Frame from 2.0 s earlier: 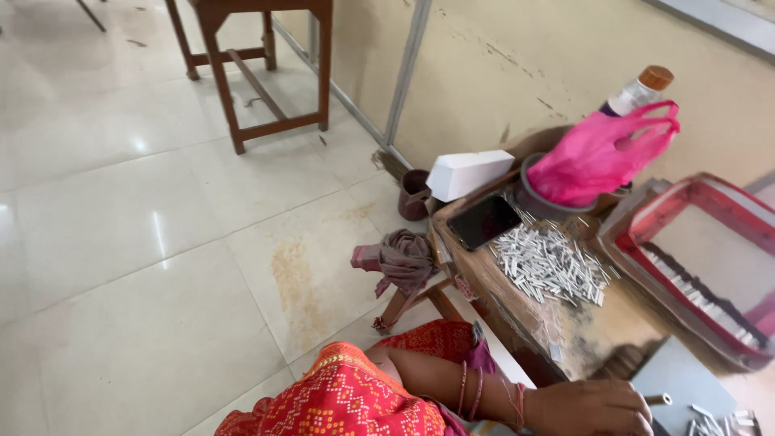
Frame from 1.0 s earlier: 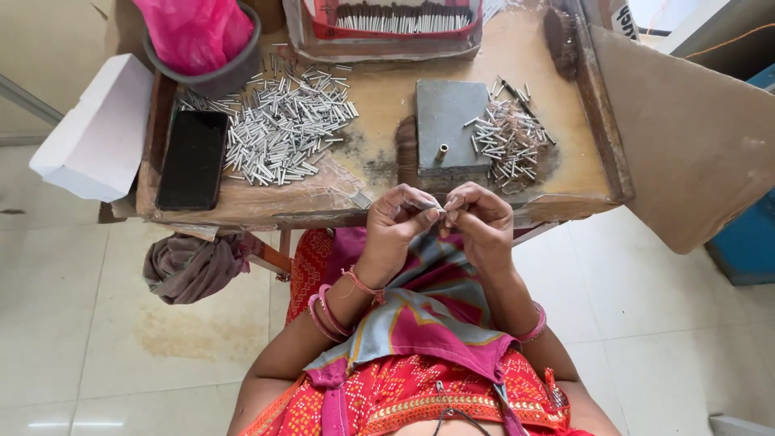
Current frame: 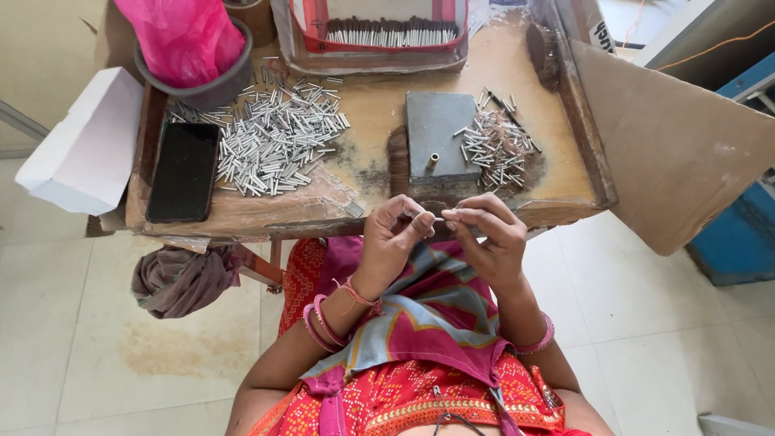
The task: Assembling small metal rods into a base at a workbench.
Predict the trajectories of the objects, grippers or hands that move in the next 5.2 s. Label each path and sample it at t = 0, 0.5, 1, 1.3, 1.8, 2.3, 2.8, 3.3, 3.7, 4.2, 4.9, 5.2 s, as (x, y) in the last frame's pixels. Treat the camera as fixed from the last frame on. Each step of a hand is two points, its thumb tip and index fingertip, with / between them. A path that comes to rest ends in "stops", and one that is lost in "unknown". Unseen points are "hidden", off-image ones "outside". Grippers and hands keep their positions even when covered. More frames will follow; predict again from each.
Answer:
tuft of brown bristles: hidden hidden hidden hidden hidden hidden hidden hidden hidden (412, 170) (422, 211) (415, 214)
left hand: (431, 216)/(427, 222) (440, 223)/(431, 226) (443, 224)/(432, 224) (439, 213)/(432, 223) (425, 320)/(417, 300) outside (366, 158)/(368, 131) (368, 150)/(392, 125) (388, 166)/(389, 155) (397, 178)/(394, 168) (361, 181)/(371, 160) (403, 221)/(409, 202)
right hand: (449, 221)/(448, 208) (450, 220)/(454, 215) (453, 225)/(455, 218) (449, 220)/(449, 211) (497, 154)/(493, 144) (444, 150)/(438, 140) (408, 199)/(408, 184) (413, 177)/(410, 170) (406, 175)/(404, 165) (419, 169)/(421, 162) (428, 215)/(427, 209) (431, 216)/(432, 210)

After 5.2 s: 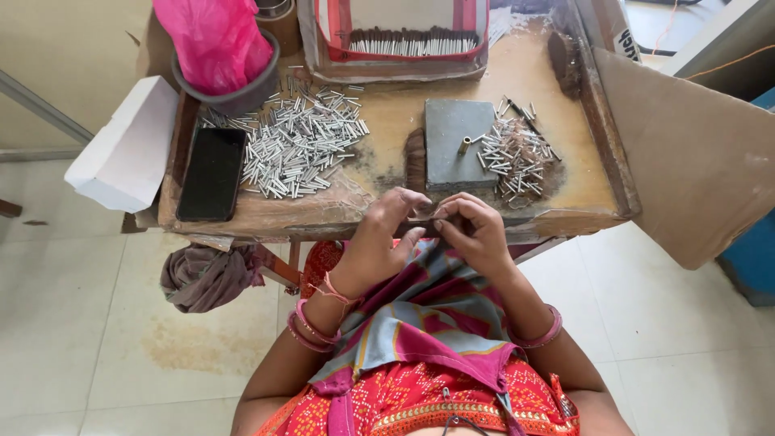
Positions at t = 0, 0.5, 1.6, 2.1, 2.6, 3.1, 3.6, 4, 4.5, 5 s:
tuft of brown bristles: (426, 219) (435, 227) (402, 212) (433, 210) (445, 201) (447, 218) (452, 229) (455, 230) hidden hidden
left hand: (413, 225)/(420, 207) (429, 231)/(430, 226) (395, 210)/(392, 209) (385, 178)/(387, 174) (391, 192)/(400, 178) (435, 223)/(440, 211) (442, 238)/(448, 231) (446, 236)/(432, 231) (444, 234)/(432, 231) (446, 232)/(438, 228)
right hand: (442, 221)/(443, 216) (433, 258)/(434, 252) (414, 226)/(415, 202) (444, 210)/(440, 203) (449, 202)/(450, 200) (460, 214)/(453, 214) (461, 235)/(459, 227) (468, 231)/(468, 227) (459, 233)/(458, 225) (462, 235)/(457, 220)

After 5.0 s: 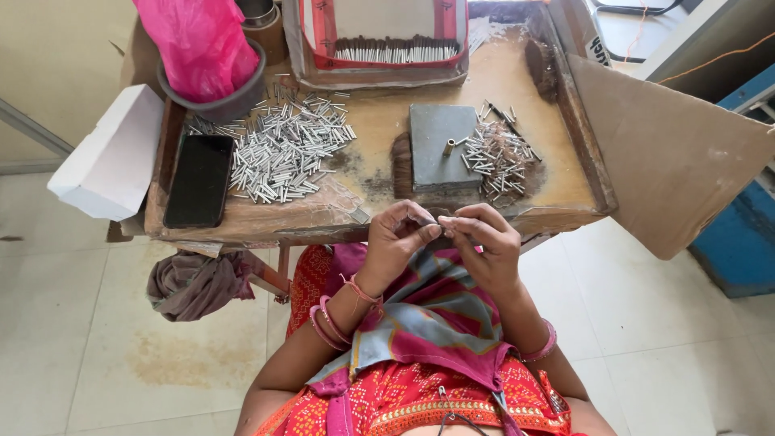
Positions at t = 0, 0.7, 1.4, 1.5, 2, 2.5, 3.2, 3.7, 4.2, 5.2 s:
small silver metal tube: (437, 223) (444, 228) (446, 228) (447, 232) (450, 242) (447, 246) hidden hidden hidden hidden
left hand: (436, 229)/(429, 225) (440, 227)/(430, 225) (445, 228)/(432, 229) (444, 231)/(432, 231) (448, 239)/(436, 241) (445, 242)/(431, 238) (412, 139)/(409, 127) (407, 132)/(403, 132) (370, 132)/(395, 127) (401, 186)/(398, 174)
right hand: (452, 230)/(446, 215) (453, 228)/(456, 225) (457, 230)/(461, 225) (455, 233)/(461, 230) (456, 240)/(463, 238) (456, 248)/(459, 243) (485, 158)/(490, 154) (406, 197)/(405, 182) (413, 187)/(409, 180) (425, 202)/(426, 194)

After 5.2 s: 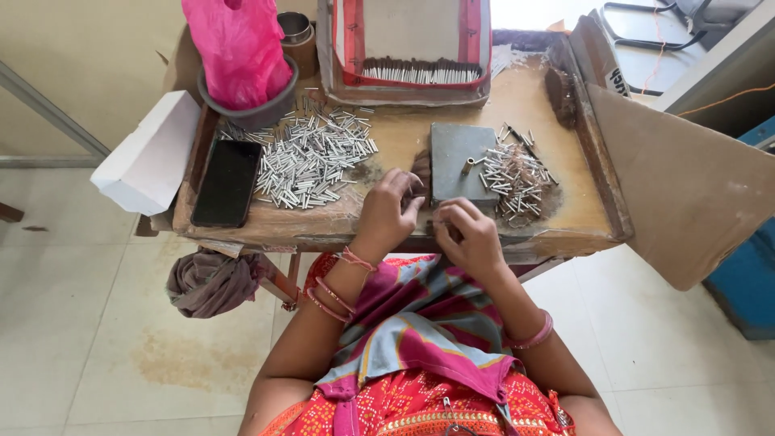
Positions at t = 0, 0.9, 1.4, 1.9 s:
tuft of brown bristles: (434, 218) (441, 243) (439, 239) (391, 212)
left hand: (418, 203)/(415, 190) (433, 250)/(441, 237) (430, 242)/(433, 235) (380, 212)/(378, 209)
right hand: (441, 219)/(442, 211) (444, 245)/(443, 244) (443, 244)/(446, 235) (418, 217)/(419, 203)

